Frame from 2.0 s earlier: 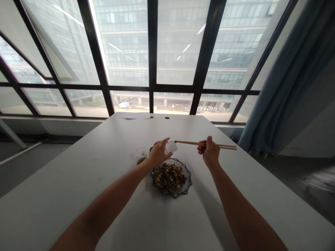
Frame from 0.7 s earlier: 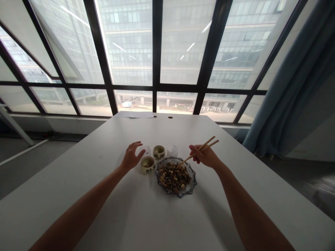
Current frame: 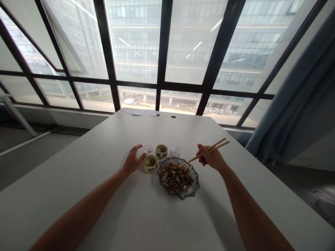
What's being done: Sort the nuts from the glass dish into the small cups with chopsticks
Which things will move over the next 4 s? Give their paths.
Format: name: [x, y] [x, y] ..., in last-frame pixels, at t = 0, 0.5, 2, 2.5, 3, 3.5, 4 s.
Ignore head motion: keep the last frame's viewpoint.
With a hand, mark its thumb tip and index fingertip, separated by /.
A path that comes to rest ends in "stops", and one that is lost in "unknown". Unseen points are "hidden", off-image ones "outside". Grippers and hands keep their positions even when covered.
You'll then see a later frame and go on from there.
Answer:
wooden chopsticks: [206, 152] [206, 150] [196, 151] [203, 153] [199, 154] [201, 149] [196, 148]
left hand: [144, 153]/[143, 146] [146, 152]/[143, 144] [147, 154]/[145, 145] [146, 157]/[147, 148] [146, 155]/[146, 149] [146, 155]/[146, 149] [157, 179]/[160, 166]
right hand: [198, 144]/[197, 155] [203, 140]/[199, 150] [192, 143]/[188, 151] [194, 145]/[196, 157] [190, 147]/[192, 158] [203, 139]/[196, 148] [193, 141]/[187, 147]

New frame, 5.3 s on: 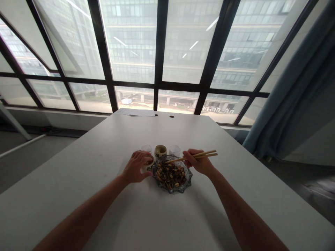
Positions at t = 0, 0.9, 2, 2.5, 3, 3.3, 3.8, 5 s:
wooden chopsticks: [192, 157] [200, 150] [174, 144] [192, 152] [191, 155] stops
small clear plastic cup: [147, 149] [147, 149] [143, 148] [144, 149] [143, 149] [143, 150] [142, 151] [138, 150]
left hand: [154, 174]/[153, 161] [140, 156]/[144, 151] [141, 156]/[142, 153] [141, 155]/[142, 152] [140, 155]/[142, 150] [141, 154]/[140, 150] [141, 155]/[139, 149] [142, 155]/[137, 145]
right hand: [183, 152]/[185, 161] [198, 140]/[197, 148] [169, 138]/[167, 145] [182, 148]/[184, 156] [181, 152]/[182, 160] [180, 153]/[182, 160] [180, 151]/[182, 159] [186, 146]/[186, 155]

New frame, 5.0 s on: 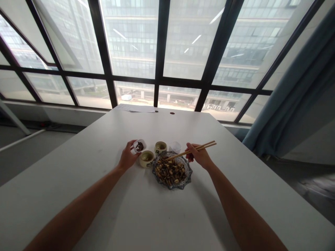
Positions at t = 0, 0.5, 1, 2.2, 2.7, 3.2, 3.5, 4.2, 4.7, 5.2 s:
wooden chopsticks: [191, 151] [192, 151] [178, 138] [190, 148] [194, 147] [194, 146] [198, 148] [195, 150] [188, 156] [185, 160]
small clear plastic cup: [138, 146] [139, 147] [141, 146] [141, 146] [148, 145] stops
left hand: [141, 151]/[137, 141] [142, 152]/[138, 141] [142, 152]/[138, 141] [140, 152]/[138, 141] [140, 148]/[142, 145] [141, 149]/[142, 148] [147, 162]/[146, 149] [150, 167]/[149, 150] stops
right hand: [187, 143]/[186, 152] [188, 143]/[186, 152] [175, 131]/[172, 139] [188, 139]/[186, 149] [194, 137]/[189, 146] [193, 136]/[186, 147] [192, 138]/[191, 150] [185, 144]/[187, 155] [180, 148]/[184, 160] [178, 151]/[181, 161]

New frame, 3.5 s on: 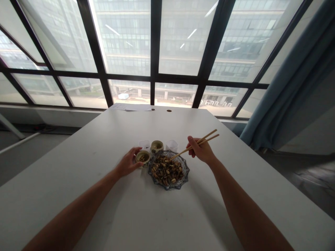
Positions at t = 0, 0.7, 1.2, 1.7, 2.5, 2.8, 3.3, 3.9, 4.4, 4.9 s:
wooden chopsticks: [194, 146] [191, 148] [184, 155] [181, 159] [183, 163] [184, 154] [188, 151] [183, 155] [182, 157] [183, 153]
right hand: [188, 136]/[187, 148] [181, 142]/[183, 154] [175, 147]/[180, 159] [173, 150]/[177, 160] [174, 151]/[179, 162] [174, 148]/[178, 157] [179, 143]/[180, 153] [174, 149]/[176, 159] [171, 155]/[174, 163] [180, 143]/[179, 153]

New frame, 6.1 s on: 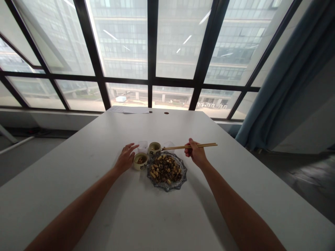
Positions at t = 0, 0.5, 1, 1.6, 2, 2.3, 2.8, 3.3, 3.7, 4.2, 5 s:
wooden chopsticks: [191, 146] [191, 146] [169, 139] [181, 152] [184, 150] [183, 152] [188, 149] [189, 150] [182, 154] stops
left hand: [134, 151]/[138, 146] [136, 153]/[137, 153] [136, 153]/[137, 152] [135, 151]/[136, 147] [142, 164]/[139, 153] [145, 172]/[143, 153] stops
right hand: [189, 137]/[186, 146] [187, 136]/[182, 144] [163, 131]/[162, 140] [173, 146]/[176, 156] [179, 143]/[178, 152] [179, 144]/[177, 153] [187, 139]/[187, 148] [187, 140]/[187, 148] [176, 143]/[171, 153] [177, 143]/[180, 156] [172, 149]/[177, 158]

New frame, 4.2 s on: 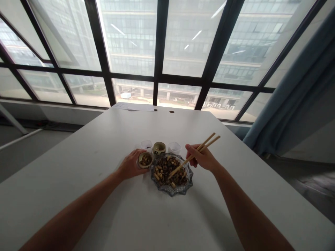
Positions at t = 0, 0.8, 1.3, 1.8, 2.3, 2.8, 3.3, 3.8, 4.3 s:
wooden chopsticks: [193, 156] [191, 158] [189, 159] [195, 152] [194, 152] [200, 147] [167, 141] [205, 152] [193, 156]
left hand: [148, 168]/[147, 152] [148, 170]/[148, 152] [149, 170]/[148, 152] [148, 170]/[148, 152] [141, 150]/[145, 145] [142, 152]/[142, 152] [142, 152]/[140, 145] [142, 152]/[140, 145] [141, 152]/[140, 148]
right hand: [185, 145]/[187, 159] [180, 151]/[184, 161] [180, 151]/[183, 161] [193, 141]/[191, 152] [194, 141]/[191, 151] [202, 135]/[199, 145] [160, 134]/[161, 143] [191, 143]/[196, 158] [183, 148]/[184, 160]

